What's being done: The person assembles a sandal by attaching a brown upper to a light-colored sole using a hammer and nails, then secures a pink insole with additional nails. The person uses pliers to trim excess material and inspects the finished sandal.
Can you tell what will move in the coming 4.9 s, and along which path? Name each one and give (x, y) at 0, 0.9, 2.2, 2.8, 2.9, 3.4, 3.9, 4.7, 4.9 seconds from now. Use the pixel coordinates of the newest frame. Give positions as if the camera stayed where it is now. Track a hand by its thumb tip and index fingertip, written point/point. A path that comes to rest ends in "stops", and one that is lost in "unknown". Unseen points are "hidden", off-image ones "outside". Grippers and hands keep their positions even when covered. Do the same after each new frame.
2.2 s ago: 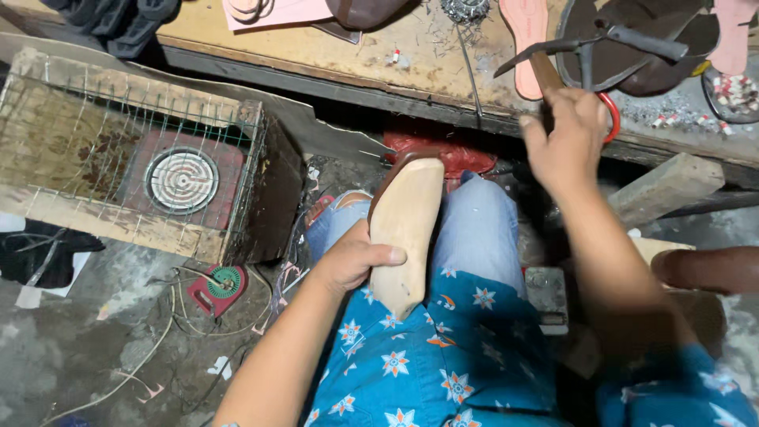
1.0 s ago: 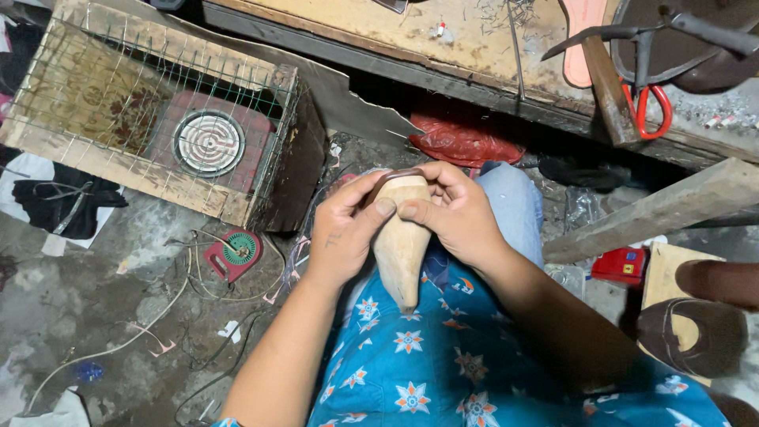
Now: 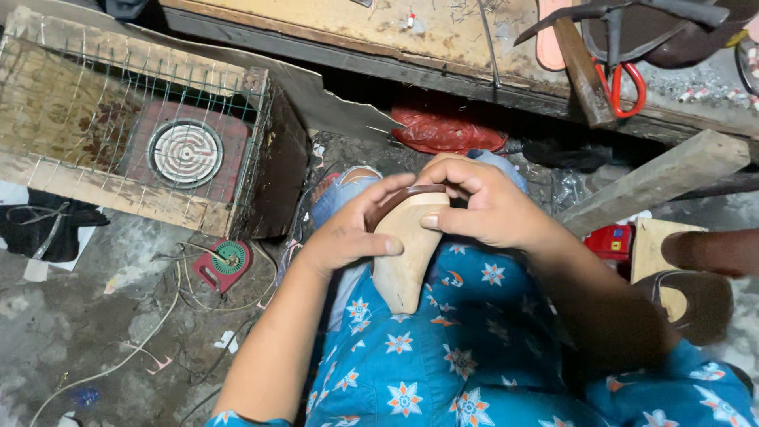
wooden shoe last with pink insole: (406, 243) (421, 195) (426, 191) stops
left hand: (396, 250)/(413, 181) (453, 242)/(465, 193) (462, 223)/(477, 191) stops
right hand: (430, 223)/(420, 193) (494, 222)/(496, 204) (463, 13)/(462, 7) (471, 12)/(467, 6) (465, 13)/(458, 2) (457, 20)/(455, 7) (467, 15)/(468, 7) (479, 9)/outside (477, 6)/outside

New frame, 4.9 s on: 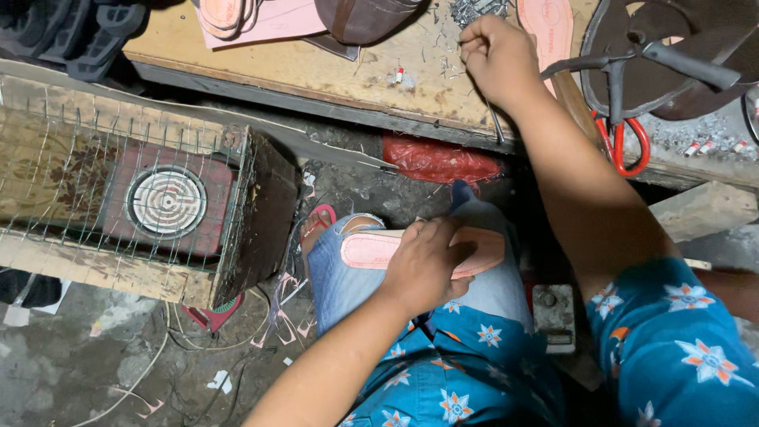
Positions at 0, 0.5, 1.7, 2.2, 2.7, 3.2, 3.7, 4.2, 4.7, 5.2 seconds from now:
wooden-handled hammer: (574, 107) (574, 107) (574, 107) (574, 107) (574, 107) (554, 127) (535, 216) (519, 285) (517, 275) (518, 279)
left hand: (462, 281)/(472, 249) (462, 281)/(472, 248) (472, 275)/(470, 257) (469, 272)/(468, 254) (476, 261)/(478, 255) (480, 261)/(474, 257) (480, 259)/(473, 257) (480, 261)/(474, 257) (479, 287)/(477, 257) (472, 286)/(475, 240)
right hand: (468, 52)/(467, 42) (459, 48)/(463, 45) (488, 250)/(490, 238) (482, 251)/(487, 242) (494, 269)/(486, 258) (553, 174)/(577, 149) (545, 272)/(546, 244) (528, 322)/(540, 288) (527, 312)/(540, 274) (527, 314)/(545, 275)

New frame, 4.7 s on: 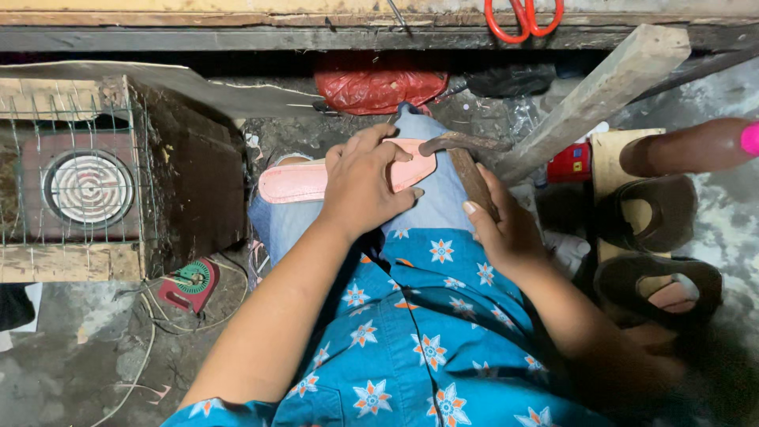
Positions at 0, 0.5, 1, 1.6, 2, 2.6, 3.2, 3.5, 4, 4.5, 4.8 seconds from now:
wooden shoe last with pink insole: (346, 174) (347, 173) (346, 174) (347, 173) (334, 155) (271, 217) (354, 187) (359, 185) (358, 186) (363, 185) (320, 148)
wooden-handled hammer: (472, 184) (470, 185) (457, 192) (479, 159) (461, 9) outside stops
left hand: (414, 194)/(405, 162) (408, 195)/(400, 145) (407, 194)/(399, 150) (410, 194)/(401, 147) (371, 177)/(374, 132) (252, 216)/(255, 166) (340, 271)/(304, 199) (313, 230)/(311, 195) (310, 215)/(305, 196) (319, 224)/(315, 193) (287, 207)/(279, 180)
right hand: (470, 210)/(480, 169) (469, 211)/(481, 167) (463, 220)/(473, 186) (476, 192)/(489, 146) (474, 62)/(488, 10) (387, 75)/(385, 31) (384, 122)/(388, 112) (418, 149)/(421, 149) outside outside outside

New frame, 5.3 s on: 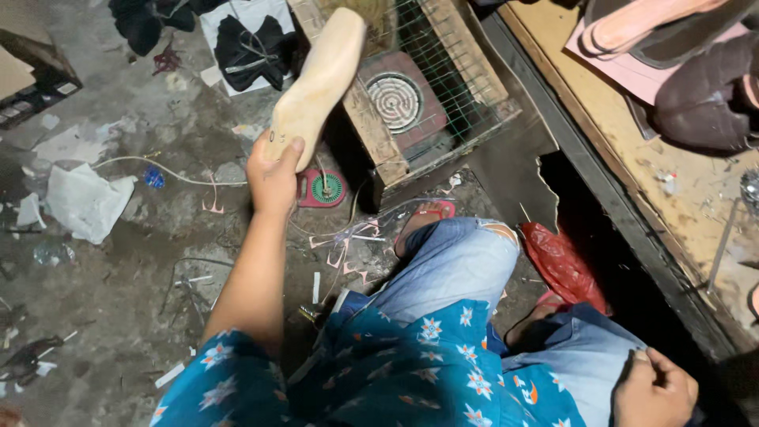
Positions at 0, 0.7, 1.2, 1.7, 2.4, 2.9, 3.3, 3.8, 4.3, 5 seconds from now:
wooden shoe last with pink insole: (315, 85) (368, 112) (372, 109) (374, 108) (372, 107) (376, 103) (379, 89) (336, 138) (350, 162) (537, 316)
left hand: (300, 143)/(284, 127) (350, 138)/(339, 120) (353, 133)/(343, 113) (352, 127)/(350, 110) (353, 129)/(346, 108) (354, 124)/(353, 107) (362, 115)/(361, 108) (339, 145)/(326, 129) (322, 201)/(318, 178) (499, 282)/(507, 271)
right hand: (639, 365)/(645, 363) (643, 359)/(649, 362) (647, 354)/(651, 358) (650, 356)/(654, 361) (453, 211)/(459, 158) (440, 210)/(450, 153) (440, 209)/(450, 154) (442, 209)/(453, 153) (476, 187)/(483, 162) (589, 370)/(588, 358)

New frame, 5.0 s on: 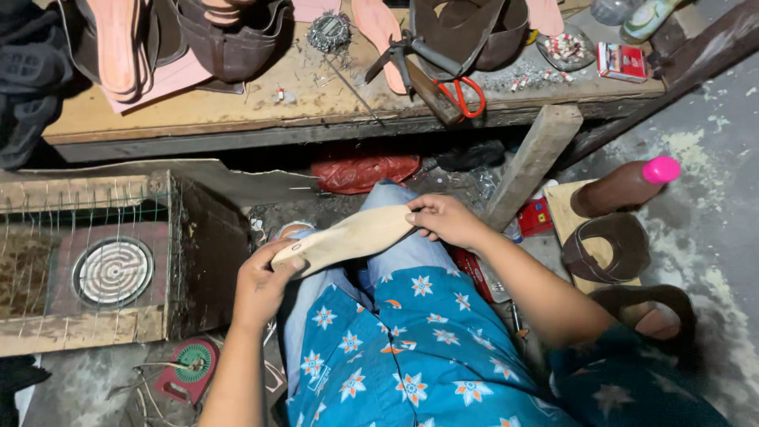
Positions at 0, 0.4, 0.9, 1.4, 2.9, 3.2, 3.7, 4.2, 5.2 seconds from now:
brown leather shoe upper: (457, 30) (458, 18) outside (332, 177) (325, 186) (322, 196) (323, 205) (310, 186) (304, 185)
left hand: (300, 262)/(298, 247) (299, 265)/(297, 251) (287, 259)/(290, 246) (224, 217)/(262, 192) (280, 252)/(241, 209) (281, 264)/(234, 215) (290, 277)/(240, 228) (339, 280)/(296, 251) (253, 275)/(297, 258)
right hand: (411, 216)/(407, 209) (468, 49)/(471, 63) outside (391, 188)/(382, 175) (402, 174)/(397, 155) (402, 176)/(396, 162) (400, 173)/(392, 158) (349, 98)/(340, 84) (314, 97)/(297, 87)

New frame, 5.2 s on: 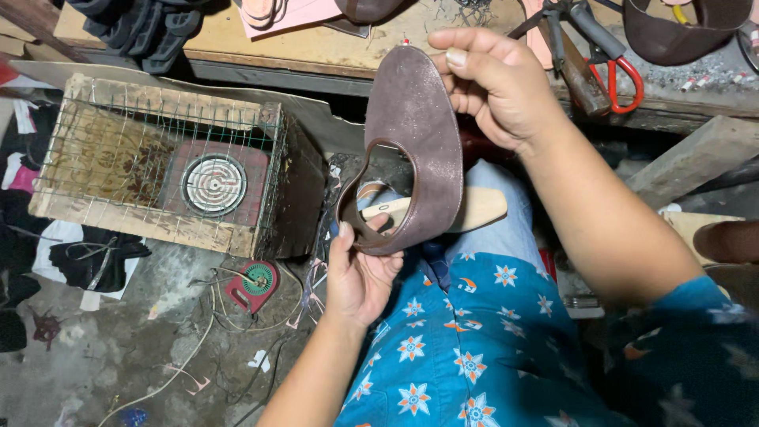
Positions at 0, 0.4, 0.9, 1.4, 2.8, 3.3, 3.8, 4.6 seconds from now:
brown leather shoe upper: (409, 148) (401, 149) (164, 175) (157, 272) (197, 184) (198, 191) (196, 189) (201, 183)
left hand: (341, 226)/(384, 219) (348, 234)/(375, 213) (173, 267)/(183, 246) (146, 283)/(168, 282) (183, 228)/(202, 218) (171, 229)/(198, 222) (173, 229)/(196, 221) (184, 220)/(201, 207)
right hand: (455, 57)/(438, 42) (443, 83)/(433, 50) (437, 117)/(427, 103) (389, 173)/(384, 168) (409, 160)/(402, 160) unknown

